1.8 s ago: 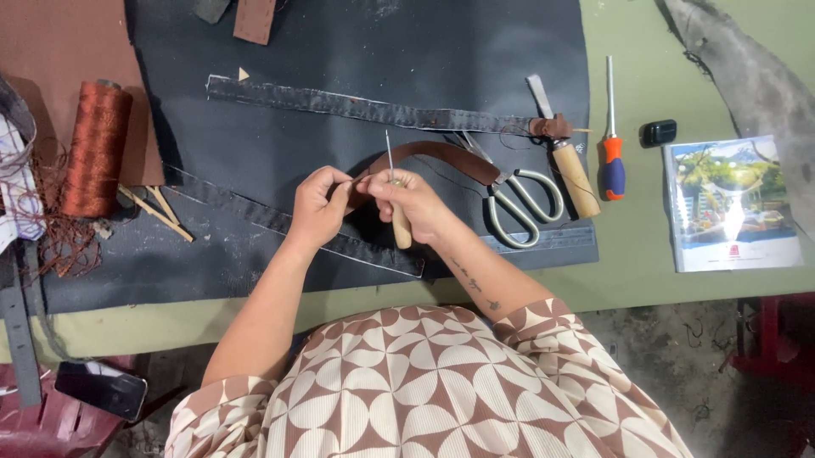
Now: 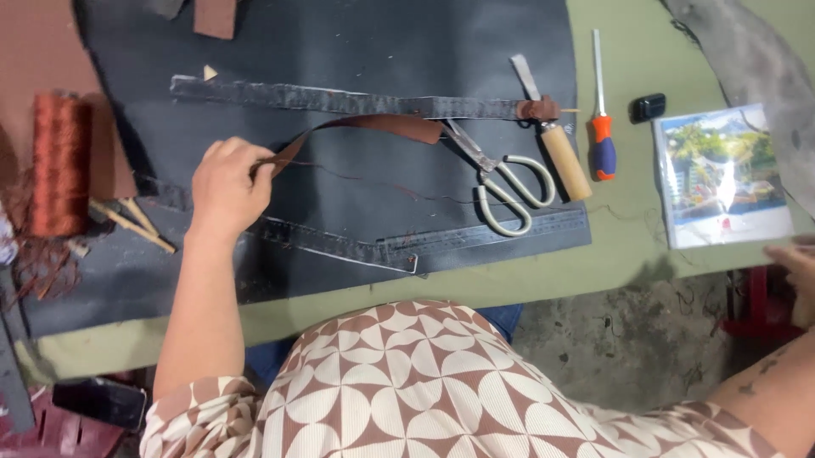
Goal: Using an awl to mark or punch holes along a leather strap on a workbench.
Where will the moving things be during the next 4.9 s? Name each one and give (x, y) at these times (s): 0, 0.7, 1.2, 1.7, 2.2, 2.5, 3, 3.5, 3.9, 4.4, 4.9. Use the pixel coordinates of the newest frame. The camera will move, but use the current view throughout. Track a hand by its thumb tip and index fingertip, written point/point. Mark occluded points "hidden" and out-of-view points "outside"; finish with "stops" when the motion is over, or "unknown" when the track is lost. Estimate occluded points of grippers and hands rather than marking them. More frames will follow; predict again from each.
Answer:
brown and dark gray leather strap: (346, 122) (255, 170) (406, 162) (512, 145) (488, 135) (448, 161) (333, 173) (356, 181) (267, 189) (277, 186) (281, 194)
wooden-handled awl: hidden (568, 205) (437, 207) (546, 170) (492, 185) (460, 210) (440, 206) (410, 216) (421, 205) (419, 201) (464, 193)
left hand: (264, 165)/(272, 160) (251, 179)/(278, 190) (380, 210)/(330, 136) (276, 292)/(294, 274) (37, 218)/(18, 199) (387, 221)/(377, 164) (214, 212)/(212, 188) (360, 196)/(360, 178) (339, 181)/(343, 184) (354, 183)/(346, 171) (350, 182)/(349, 189)
right hand: (763, 245)/(791, 240) (538, 187)/(530, 172) (393, 203)/(405, 195) (584, 99)/(583, 114) (501, 123)/(508, 126) (456, 154)/(467, 157) (418, 164)/(415, 157) (386, 183)/(399, 180) (398, 181)/(400, 165) (396, 178)/(398, 163) (457, 153)/(451, 140)

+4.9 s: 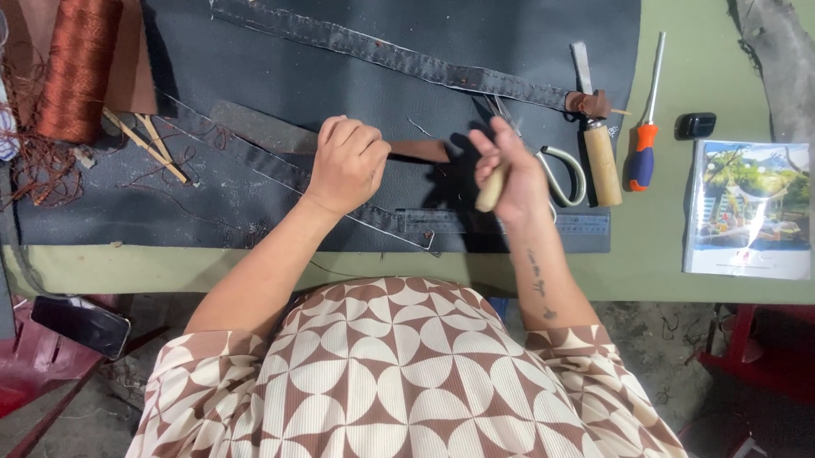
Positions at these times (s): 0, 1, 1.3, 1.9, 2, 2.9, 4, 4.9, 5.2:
wooden-handled awl: (497, 178) (440, 185) (437, 184) (422, 184) (420, 183) (418, 180) stops
left hand: (384, 143)/(382, 151) (391, 143)/(385, 150) (386, 140)/(383, 154) (379, 133)/(385, 130) stops
right hand: (501, 134)/(494, 121) (430, 191)/(436, 172) (436, 189)/(433, 169) (423, 193)/(419, 168) (422, 191)/(416, 167) (421, 187)/(414, 163) (414, 177)/(402, 155) stops

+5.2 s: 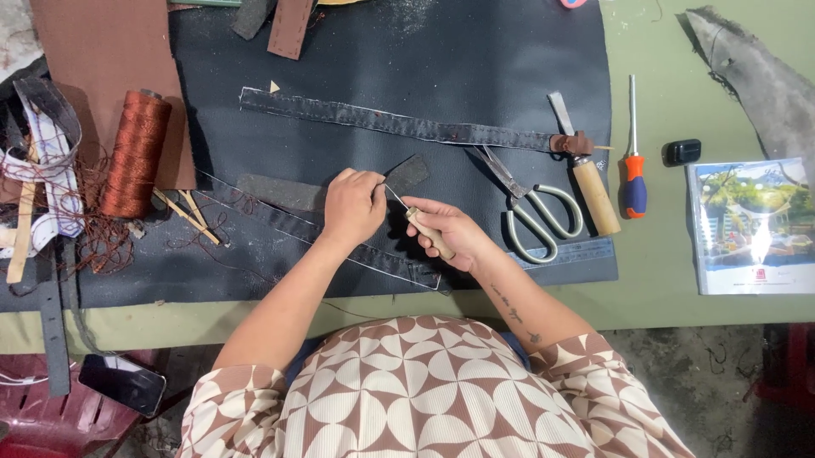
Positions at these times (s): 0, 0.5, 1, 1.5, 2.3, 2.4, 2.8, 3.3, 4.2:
left hand: (380, 186)/(383, 183) (380, 187)/(382, 183) (378, 184)/(383, 179) (378, 193)/(383, 182) (386, 186)/(383, 199) (385, 186)/(382, 200) (386, 182)/(382, 196) (384, 180)/(380, 191) (376, 189)/(377, 181)
right hand: (417, 218)/(403, 199) (417, 219)/(402, 201) (419, 222)/(410, 199) (429, 222)/(422, 201) (419, 230)/(406, 210) (418, 230)/(405, 208) (412, 222)/(405, 204) (406, 221)/(400, 204) (415, 219)/(407, 202)

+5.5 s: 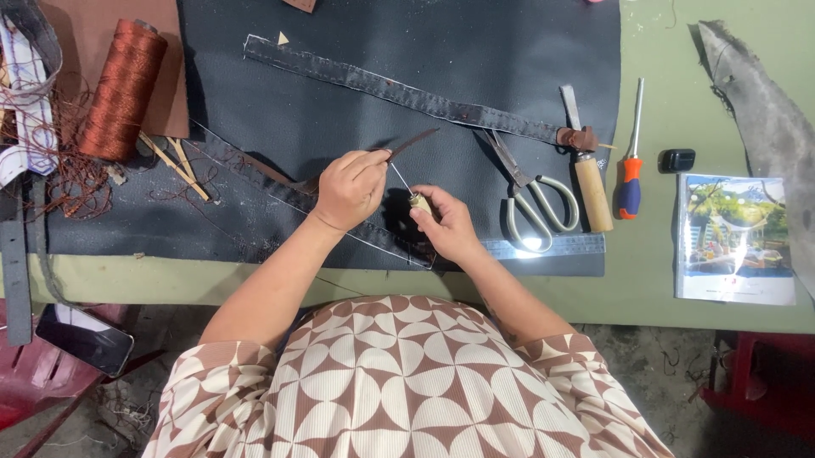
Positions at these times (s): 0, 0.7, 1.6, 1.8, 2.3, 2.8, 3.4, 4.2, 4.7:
wooden-handled awl: (419, 202) (416, 197) (415, 191) (411, 179) (408, 185) (402, 179) (405, 183) (419, 184) (426, 187)
left hand: (384, 163)/(385, 167) (382, 162)/(389, 146) (387, 144)/(383, 154) (386, 147)/(381, 158) (382, 143)/(378, 153) (380, 146)/(375, 157) (385, 141)/(383, 144) (380, 152)/(380, 149) (384, 160)/(387, 161)
right hand: (413, 209)/(409, 192) (414, 201)/(409, 187) (418, 194)/(414, 177) (419, 193)/(408, 170) (408, 182)/(398, 165) (406, 186)/(397, 168) (407, 187)/(402, 161) (419, 187)/(415, 167) (422, 196)/(420, 177)

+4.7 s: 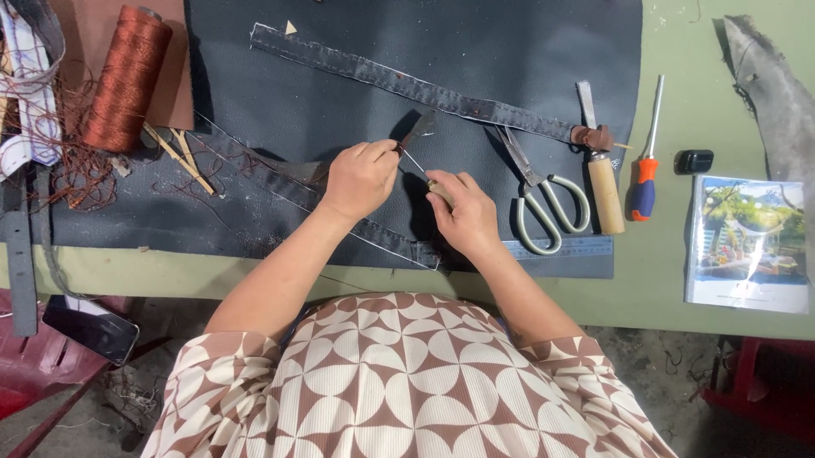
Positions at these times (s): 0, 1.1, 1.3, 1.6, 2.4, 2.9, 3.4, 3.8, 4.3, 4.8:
wooden-handled awl: (434, 186) (426, 194) (423, 196) (417, 198) (417, 204) (413, 201) (410, 192) (428, 198) (433, 204) (425, 211)
left hand: (392, 157)/(395, 158) (403, 155)/(404, 159) (405, 158)/(401, 158) (404, 160)/(395, 169) (400, 158)/(392, 169) (399, 159)/(389, 168) (400, 161)/(392, 166) (383, 144)/(385, 145) (404, 179)/(406, 173) (405, 175)/(405, 176)
right hand: (430, 195)/(429, 175) (428, 205)/(424, 182) (426, 209)/(423, 187) (418, 207)/(410, 182) (416, 199)/(405, 180) (412, 204)/(404, 178) (410, 199)/(403, 174) (430, 204)/(422, 183) (428, 207)/(430, 195) (419, 201)/(411, 179)

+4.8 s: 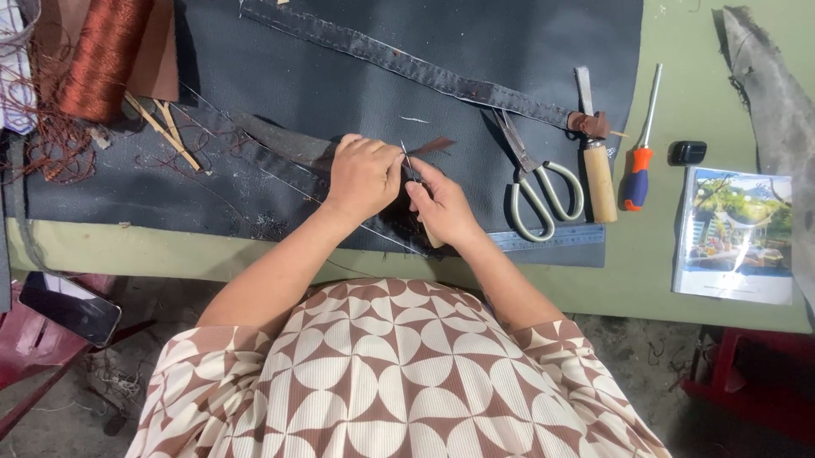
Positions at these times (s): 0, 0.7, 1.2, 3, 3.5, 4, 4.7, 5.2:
brown and dark gray leather strap: (329, 155) (328, 154) (325, 155) (339, 170) (338, 168) (339, 168) (345, 168) (334, 151)

